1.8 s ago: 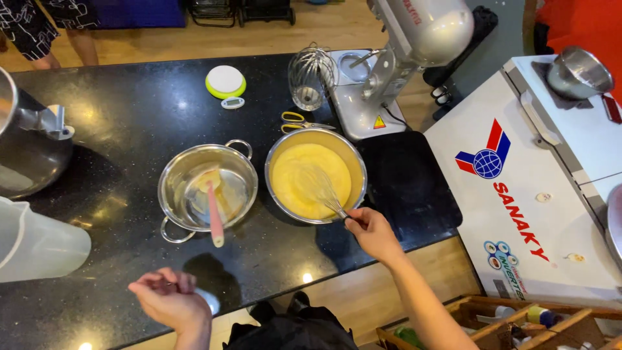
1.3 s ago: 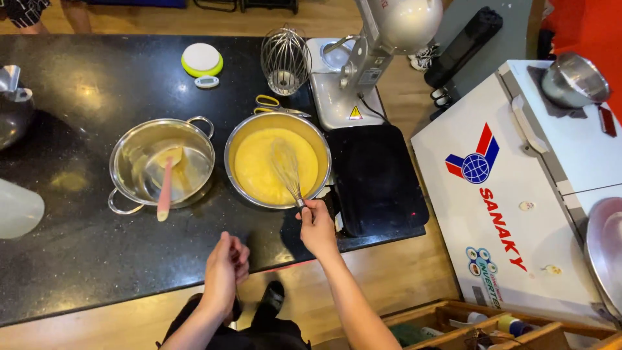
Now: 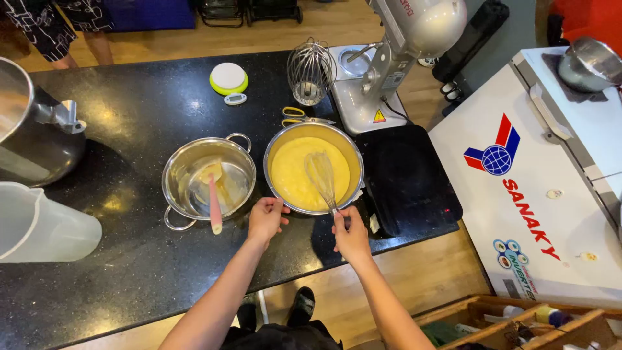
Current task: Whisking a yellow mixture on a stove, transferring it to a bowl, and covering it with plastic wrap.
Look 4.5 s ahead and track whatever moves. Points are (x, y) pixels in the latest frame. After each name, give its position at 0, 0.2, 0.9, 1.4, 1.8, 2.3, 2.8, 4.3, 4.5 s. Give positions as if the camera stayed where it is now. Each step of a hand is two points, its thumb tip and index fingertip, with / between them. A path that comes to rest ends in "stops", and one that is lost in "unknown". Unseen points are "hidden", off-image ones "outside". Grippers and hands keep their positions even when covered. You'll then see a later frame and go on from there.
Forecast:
wire whisk with black handle: (327, 190) (330, 188) (328, 191) (327, 193) (325, 193) (323, 196) (321, 197) (189, 202) (189, 202)
two-handled steel pot with pink spatula: (209, 179) (209, 179) (209, 179) (209, 179) (209, 179) (210, 182) (209, 183) (194, 189) (193, 192)
left hand: (281, 199)/(281, 204) (281, 198)/(284, 204) (280, 202)/(284, 211) (262, 217)/(264, 223) (227, 238)/(229, 241) (169, 226)/(181, 226) (171, 224)/(179, 225) (146, 240)/(157, 239) (201, 254)/(206, 252)
right hand: (335, 215)/(338, 216) (337, 213)/(339, 217) (330, 216)/(334, 221) (330, 220)/(338, 223) (328, 223)/(337, 224) (325, 225)/(334, 226) (323, 227)/(331, 229) (298, 182)/(307, 180) (351, 156)/(358, 156)

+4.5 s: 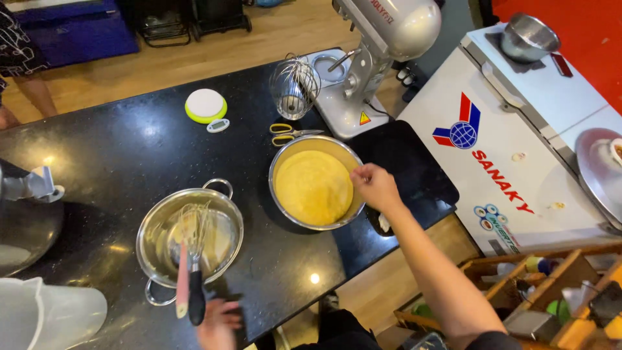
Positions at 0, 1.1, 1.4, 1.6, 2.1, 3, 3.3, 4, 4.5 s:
steel bowl of yellow custard: (317, 182) (468, 101) (488, 122) (507, 114) (500, 107) (512, 65) (512, 65) (512, 65) (486, 83)
cardboard box of plastic wrap: hidden (620, 94) (620, 94) (620, 94) (620, 94) (620, 94) (620, 94) (620, 94) (601, 124)
round metal tray with food bowls: hidden outside outside outside outside (585, 116) (570, 128) (587, 134) (564, 141)
right hand: (352, 176)/(357, 173) (483, 72)/(475, 96) (529, 84)/(519, 103) (532, 91)/(523, 109) (511, 100)/(503, 114) (513, 112)/(513, 114) (507, 115)/(507, 118) (513, 126)/(513, 129) (571, 136)/(570, 138)

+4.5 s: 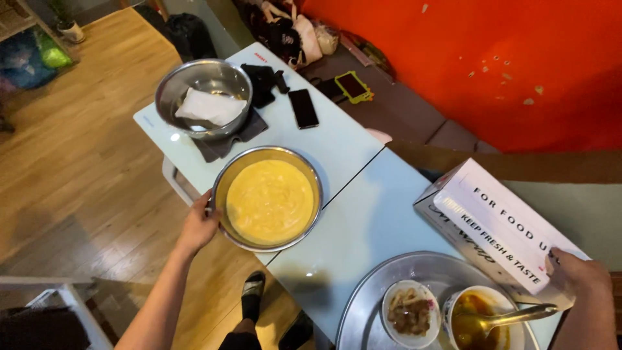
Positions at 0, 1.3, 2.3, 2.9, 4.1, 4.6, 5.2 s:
steel bowl of yellow custard: (267, 198) (297, 204) stops
cardboard box of plastic wrap: (501, 236) (345, 135) stops
clear sheet of plastic wrap: hidden hidden (348, 133) (331, 117) (314, 195) stops
left hand: (217, 208)/(207, 190) (293, 126)/(291, 107) (310, 96)/(301, 96) (247, 64)/(246, 72) (273, 226)/(272, 228) (273, 225)/(278, 234) (268, 228)/(279, 232)
right hand: (471, 222)/(475, 217) (440, 137)/(434, 150) (408, 156)/(411, 162) (430, 166)/(426, 173) (310, 251)/(313, 259) (311, 248)/(314, 253) (324, 245)/(324, 251)

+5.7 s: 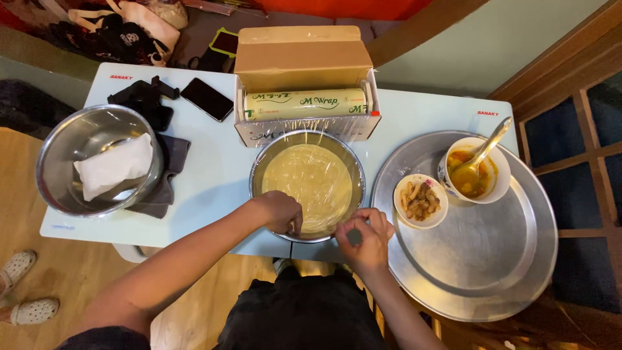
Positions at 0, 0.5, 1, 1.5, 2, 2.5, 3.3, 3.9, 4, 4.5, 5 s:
clear sheet of plastic wrap: (310, 175) (318, 173) (321, 173) (319, 178) (311, 188) (302, 178) (301, 180) (301, 201) (298, 203) (300, 206) (293, 209)
left hand: (282, 228)/(294, 234) (328, 231)/(334, 226) (329, 223)/(345, 221) (337, 231)/(360, 214) (301, 223)/(299, 215) (270, 230)/(260, 232) (235, 158)/(235, 157) (344, 148)/(346, 141) (357, 145)/(359, 143) (324, 146)/(324, 143) (328, 152)/(334, 149)
right hand: (337, 230)/(345, 232) (343, 232)/(351, 235) (353, 233)/(359, 237) (362, 232)/(367, 237) (360, 208)/(363, 206) (281, 211)/(272, 206) (280, 225)/(269, 211) (360, 146)/(360, 148) (357, 150)/(357, 152) (359, 151)/(357, 153) (353, 154)/(350, 155)

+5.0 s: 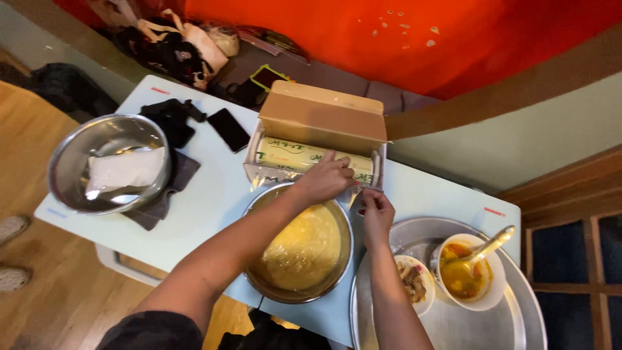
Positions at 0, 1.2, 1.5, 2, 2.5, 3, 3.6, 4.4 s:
left hand: (345, 186)/(351, 184) (253, 179)/(241, 171) (327, 257)/(328, 242) (334, 263)/(340, 246) (334, 245)/(331, 220) (273, 242)/(264, 226) (269, 232)/(266, 229) (281, 242)/(276, 242)
right hand: (367, 192)/(363, 193) (362, 193)/(361, 194) (355, 194)/(356, 193) (336, 198)/(339, 194) (341, 199)/(343, 196) (309, 244)/(313, 232) (291, 259)/(291, 244) (297, 252)/(297, 236)

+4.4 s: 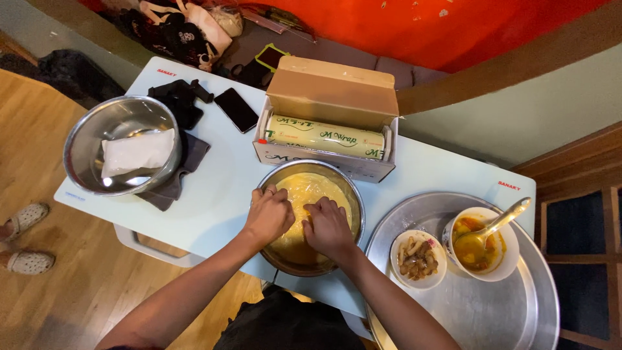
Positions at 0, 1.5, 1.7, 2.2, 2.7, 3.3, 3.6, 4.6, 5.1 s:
left hand: (290, 214)/(285, 214) (267, 199)/(271, 197) (270, 199)/(274, 199) (272, 197)/(275, 197) (269, 188)/(273, 185) (268, 183)/(270, 181) (267, 183)/(269, 180) (315, 208)/(304, 177) (312, 203)/(298, 177)
right hand: (306, 224)/(306, 208) (316, 186)/(319, 189) (312, 189)/(315, 192) (298, 209)/(300, 210) (289, 192)/(296, 186) (292, 190)/(296, 181) (294, 177)/(299, 176) (286, 175)/(289, 175) (330, 187)/(329, 180)

